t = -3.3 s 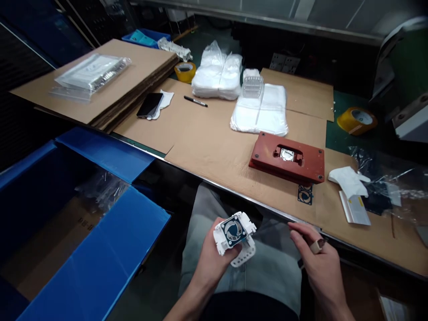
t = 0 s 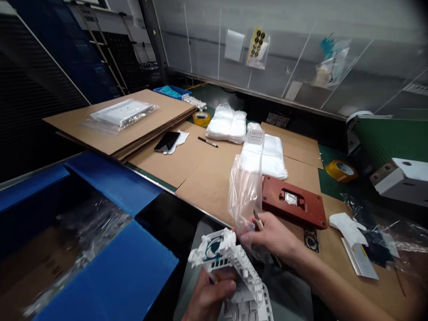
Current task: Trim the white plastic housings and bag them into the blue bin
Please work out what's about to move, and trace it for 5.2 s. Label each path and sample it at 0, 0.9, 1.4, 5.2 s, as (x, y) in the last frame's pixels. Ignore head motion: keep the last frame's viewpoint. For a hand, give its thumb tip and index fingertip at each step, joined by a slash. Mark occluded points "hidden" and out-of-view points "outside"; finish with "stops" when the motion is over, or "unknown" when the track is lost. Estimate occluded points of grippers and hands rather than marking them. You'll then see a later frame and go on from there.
white plastic housing with dark fan gasket: (231, 272) outside outside hidden
clear plastic bag: (245, 192) (343, 311) (307, 293) hidden
trimming knife with beige handle: (263, 232) (316, 318) outside (263, 197)
left hand: (234, 281)/(233, 257) outside/(264, 270) (267, 305)/(255, 275) unknown
right hand: (239, 238)/(246, 237) (289, 308)/(281, 315) outside (243, 188)/(242, 188)

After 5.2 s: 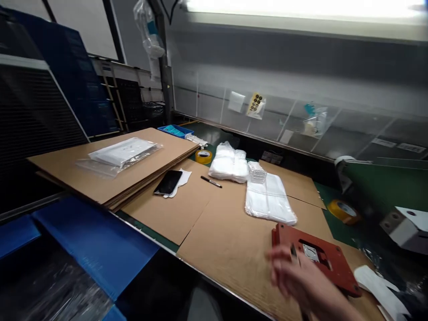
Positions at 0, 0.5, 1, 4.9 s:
white plastic housing: (256, 172) (255, 172) (266, 196) outside
trimming knife with beige handle: (295, 259) (271, 182) (351, 263) outside
right hand: (268, 247)/(265, 245) (264, 167)/(264, 170) (317, 231)/(310, 225) outside

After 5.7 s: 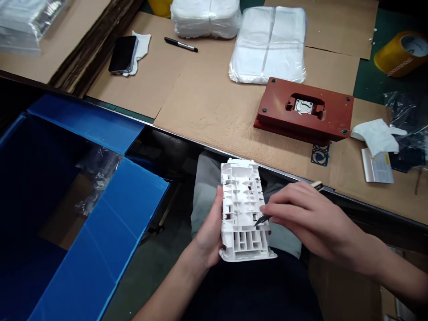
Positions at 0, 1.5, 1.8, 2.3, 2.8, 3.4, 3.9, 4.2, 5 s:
white plastic housing: (243, 210) (233, 204) (222, 189) (198, 189) (194, 190) (193, 191) (190, 190) (186, 187) (241, 237)
trimming knife with beige handle: (288, 205) (277, 196) (287, 191) (269, 209) (266, 212) (266, 213) (262, 217) (259, 233) (329, 190)
left hand: (224, 186)/(256, 192) (214, 191)/(245, 186) (229, 188)/(223, 180) (217, 191)/(195, 170) (217, 194)/(190, 172) (218, 196)/(190, 174) (217, 195)/(188, 174) (211, 188)/(183, 169) (214, 199)/(249, 204)
right hand: (282, 218)/(261, 216) (280, 202)/(265, 186) (286, 195)/(282, 185) (253, 219)/(258, 192) (253, 218)/(255, 196) (254, 217)/(254, 198) (245, 228)/(253, 199) (252, 233)/(247, 213) (300, 199)/(285, 180)

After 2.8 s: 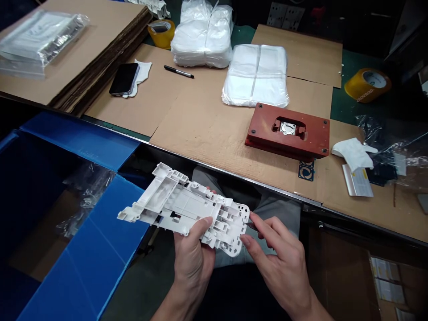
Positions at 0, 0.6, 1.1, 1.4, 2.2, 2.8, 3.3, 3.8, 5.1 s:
white plastic housing: (189, 210) (187, 210) (184, 210) (180, 207) (234, 258) (239, 281) (240, 275) (238, 252) hidden
trimming knife with beige handle: (258, 231) (259, 231) (254, 236) (252, 253) (314, 208) (299, 190) (305, 195) (301, 204) outside
left hand: (211, 213)/(185, 190) (212, 215)/(184, 192) (211, 214)/(182, 193) (205, 208)/(178, 189) (207, 219)/(242, 223) (207, 239)/(264, 266) (212, 252)/(253, 247) (224, 254)/(258, 234) unknown
right hand: (246, 237)/(247, 214) (247, 236)/(247, 216) (239, 248)/(246, 218) (245, 253)/(240, 232) (290, 216)/(275, 198) (266, 240)/(254, 214) (269, 241)/(259, 220) (281, 203)/(277, 205) (394, 320)/outside

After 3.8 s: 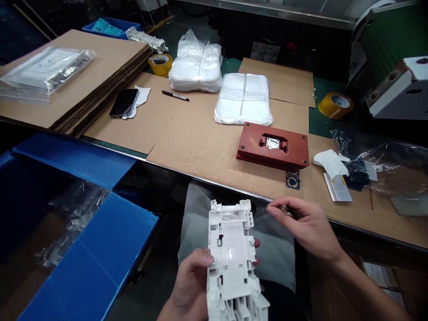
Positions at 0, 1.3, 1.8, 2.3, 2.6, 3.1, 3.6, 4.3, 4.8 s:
white plastic housing: (233, 260) hidden (273, 249) (253, 248) (243, 247) (246, 252) stops
trimming knife with beige handle: (288, 211) outside (370, 315) (323, 254) (273, 250) (276, 256) stops
grey metal plate with yellow strips: hidden hidden hidden (299, 236) (252, 236) (249, 240) (245, 239) (248, 241) (249, 242)
right hand: (270, 212)/(267, 213) outside unknown

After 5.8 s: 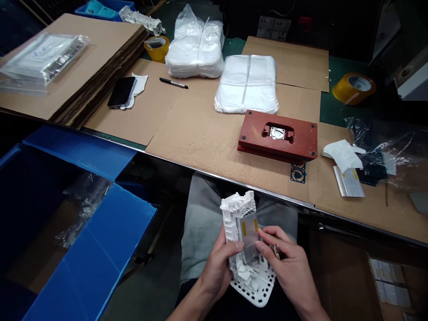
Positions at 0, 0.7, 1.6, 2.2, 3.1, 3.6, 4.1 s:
white plastic housing: (245, 248) (247, 249) (240, 269) (240, 273) (231, 259) (226, 245) (223, 233)
trimming knife with beige handle: (276, 251) (282, 243) (264, 268) (265, 274) (334, 216) (312, 168) (306, 238)
grey metal plate with yellow strips: (249, 237) (248, 235) (240, 259) (241, 263) (231, 259) (226, 249) hidden
dark square fan gasket: (298, 173) (298, 173) (298, 173) (298, 173) (298, 173) (296, 169) (269, 215)
left hand: (242, 241)/(237, 213) (239, 238)/(238, 213) (252, 285)/(236, 236) (250, 279)/(235, 237) (242, 245)/(237, 237) (235, 234)/(229, 227) (235, 236)/(224, 231)
right hand: (257, 242)/(253, 228) (258, 242)/(255, 230) (245, 273)/(242, 247) (246, 273)/(240, 252) (314, 207)/(304, 203) (303, 167)/(301, 166) (279, 222)/(281, 205)

